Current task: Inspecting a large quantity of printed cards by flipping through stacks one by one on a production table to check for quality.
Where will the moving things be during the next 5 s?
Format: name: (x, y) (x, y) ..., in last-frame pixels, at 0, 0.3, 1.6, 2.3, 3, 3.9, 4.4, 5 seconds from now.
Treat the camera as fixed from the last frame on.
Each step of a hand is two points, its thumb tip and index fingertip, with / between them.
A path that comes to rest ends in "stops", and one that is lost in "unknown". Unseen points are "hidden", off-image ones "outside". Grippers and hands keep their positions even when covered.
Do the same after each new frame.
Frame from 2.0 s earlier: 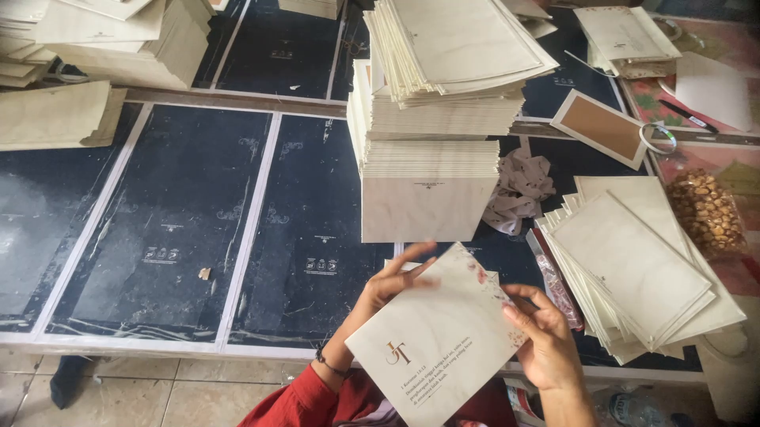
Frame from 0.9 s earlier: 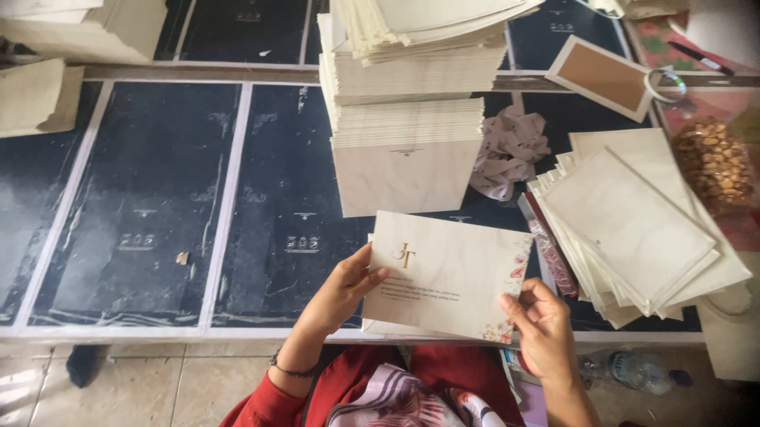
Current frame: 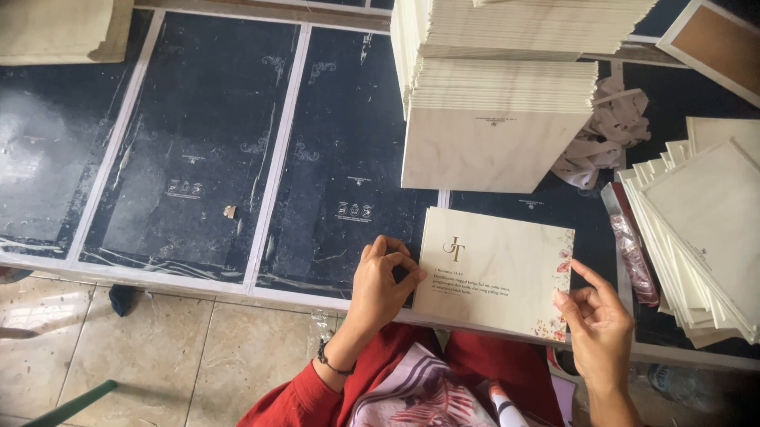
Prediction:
floral JT monogram invitation card: (494, 274) (493, 273) (484, 272) (478, 274) (475, 274) (480, 274) (487, 274) (478, 274)
red stick tool: (639, 237) (639, 237) (639, 237) (639, 237) (639, 237) (633, 229) (621, 242) (506, 249)
left hand: (423, 273)/(416, 272) (422, 274)/(414, 272) (417, 274)/(408, 275) (411, 273)/(402, 277) (405, 279)/(391, 280) (431, 279)/(416, 219) (429, 320)/(413, 265) (423, 317)/(410, 264)
right hand: (558, 294)/(576, 262) (555, 294)/(572, 263) (552, 295)/(579, 261) (546, 296)/(552, 264) (545, 297)/(544, 270) (629, 260)/(631, 238) (619, 251)/(628, 255) (514, 254)/(505, 210)

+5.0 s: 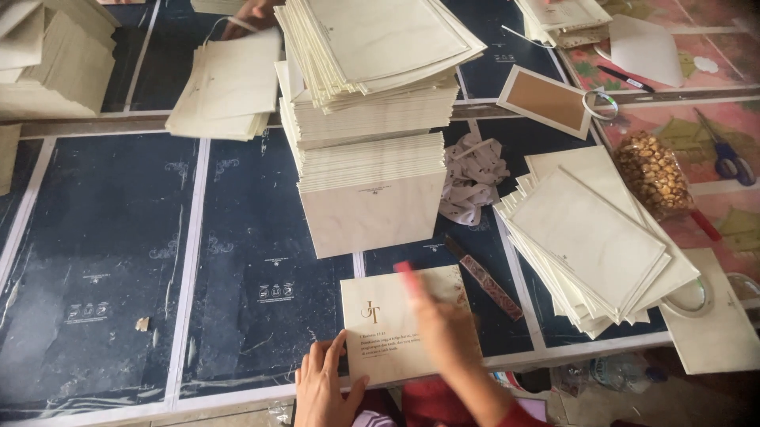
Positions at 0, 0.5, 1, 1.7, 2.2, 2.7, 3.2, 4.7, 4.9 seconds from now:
floral JT monogram invitation card: (406, 325) (410, 325) (417, 325) (416, 290) (411, 292) (391, 327) (404, 328) stops
red stick tool: (420, 297) (482, 291) (477, 300) (387, 345) (506, 321) (490, 303) (498, 286) stops
small bunch of cream folded cards: (590, 240) (590, 240) (590, 240) (590, 240) (590, 240) (590, 240) (590, 240) (610, 235) (607, 230)
left hand: (365, 382)/(342, 332) (362, 383)/(340, 340) (359, 374)/(349, 344) (366, 312)/(348, 268) (340, 299)/(331, 265) (357, 358)/(351, 310) (395, 348)/(371, 294) (598, 321)/(574, 252) (598, 321)/(575, 250)
right hand: (428, 300)/(408, 264) (477, 290)/(483, 267) (473, 306)/(481, 289) (403, 363)/(372, 321) (499, 306)/(504, 296) (486, 305)/(487, 302) (650, 268)/(668, 258) (626, 215)/(656, 218) (625, 216)/(653, 217)

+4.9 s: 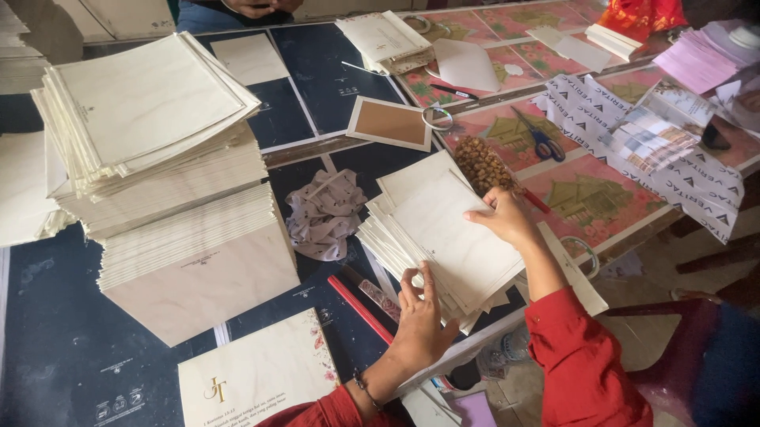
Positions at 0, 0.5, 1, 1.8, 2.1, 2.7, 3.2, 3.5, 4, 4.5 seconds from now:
small bunch of cream folded cards: (454, 231) (486, 201) (514, 219) (357, 296) (264, 362) (261, 368) (253, 371) (253, 375) (242, 388) (257, 394)
left hand: (455, 322)/(422, 261) (448, 325)/(413, 262) (446, 331)/(418, 267) (303, 344)/(305, 354) (227, 397)/(194, 365) (146, 422)/(177, 373) (124, 390)/(136, 389) (128, 384)/(131, 384) (157, 365)/(178, 345) outside/(169, 382)
right hand: (465, 216)/(487, 210) (509, 201)/(522, 179) (553, 212)/(556, 202) (405, 323)/(405, 298) (324, 367)/(329, 332) (305, 366)/(311, 324) (300, 379)/(317, 349) (310, 382)/(327, 361) outside outside

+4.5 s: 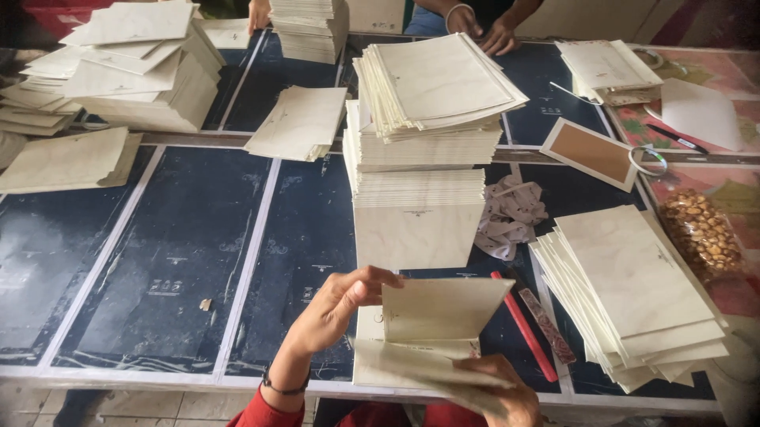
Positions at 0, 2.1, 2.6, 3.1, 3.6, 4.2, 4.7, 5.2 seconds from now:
small bunch of cream folded cards: (437, 332) hidden hidden (580, 338) (561, 347) hidden hidden hidden
thick stack of cream folded cards: (441, 85) (442, 89) (441, 86) (441, 80) (458, 269) (423, 312) (428, 294) (398, 288)
left hand: (364, 282)/(402, 286) (402, 44)/(359, 60) (401, 51)/(353, 37) (393, 22)/(355, 1) (405, 273)/(359, 213) (352, 341)/(370, 270) (401, 330)/(367, 260) (378, 299)/(366, 279)

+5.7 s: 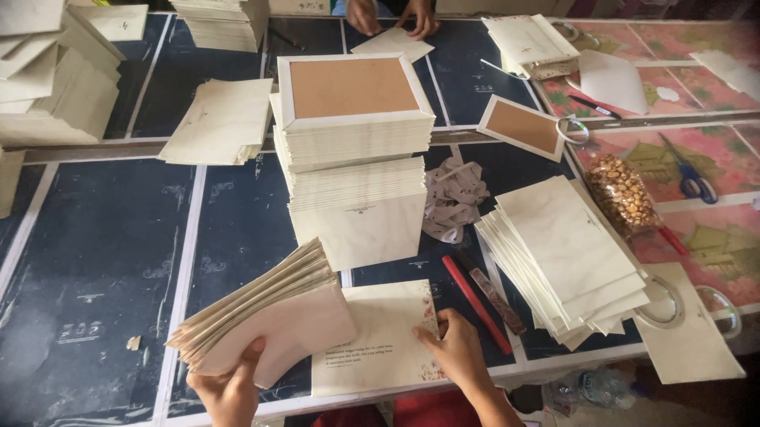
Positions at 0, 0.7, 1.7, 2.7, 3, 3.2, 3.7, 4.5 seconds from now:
floral JT monogram invitation card: (378, 337) (574, 252) stops
thick stack of cream folded cards: (267, 318) (366, 303) (425, 307) (401, 314) (413, 298) (404, 292) (412, 295) (426, 296)
left hand: (261, 338)/(237, 322) (339, 329)/(323, 308) (398, 347)/(349, 253) (407, 352)/(371, 249) (397, 348)/(356, 233) (384, 335)/(350, 225) (402, 335)/(350, 223) (399, 345)/(354, 228)
right hand: (414, 331)/(431, 327) (527, 331)/(545, 284) (447, 343)/(463, 263) (398, 379)/(415, 235) (367, 368)/(377, 237) (362, 350)/(404, 198) (390, 342)/(400, 215) (424, 252)/(411, 158)

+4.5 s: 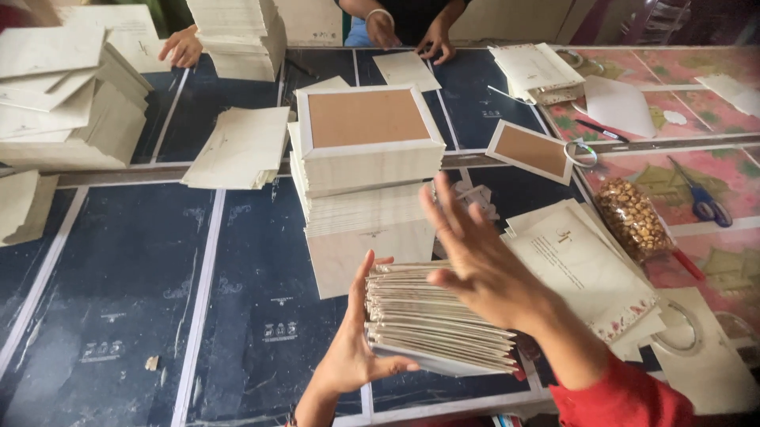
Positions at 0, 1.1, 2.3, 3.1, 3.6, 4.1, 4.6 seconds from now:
thick stack of cream folded cards: (439, 320) (439, 327) (450, 317) (428, 323) (427, 319) (421, 324) (421, 313)
left hand: (414, 368)/(370, 253) (412, 369)/(366, 271) (428, 328)/(413, 288) (408, 366)/(395, 315) (350, 330)/(396, 298) (366, 313)/(398, 288) (381, 326)/(390, 285)
right hand: (438, 278)/(424, 187) (442, 298)/(407, 217) (469, 331)/(476, 305) (444, 372)/(489, 319) (443, 372)/(475, 338) (460, 388)/(440, 370) (444, 366)/(478, 320)

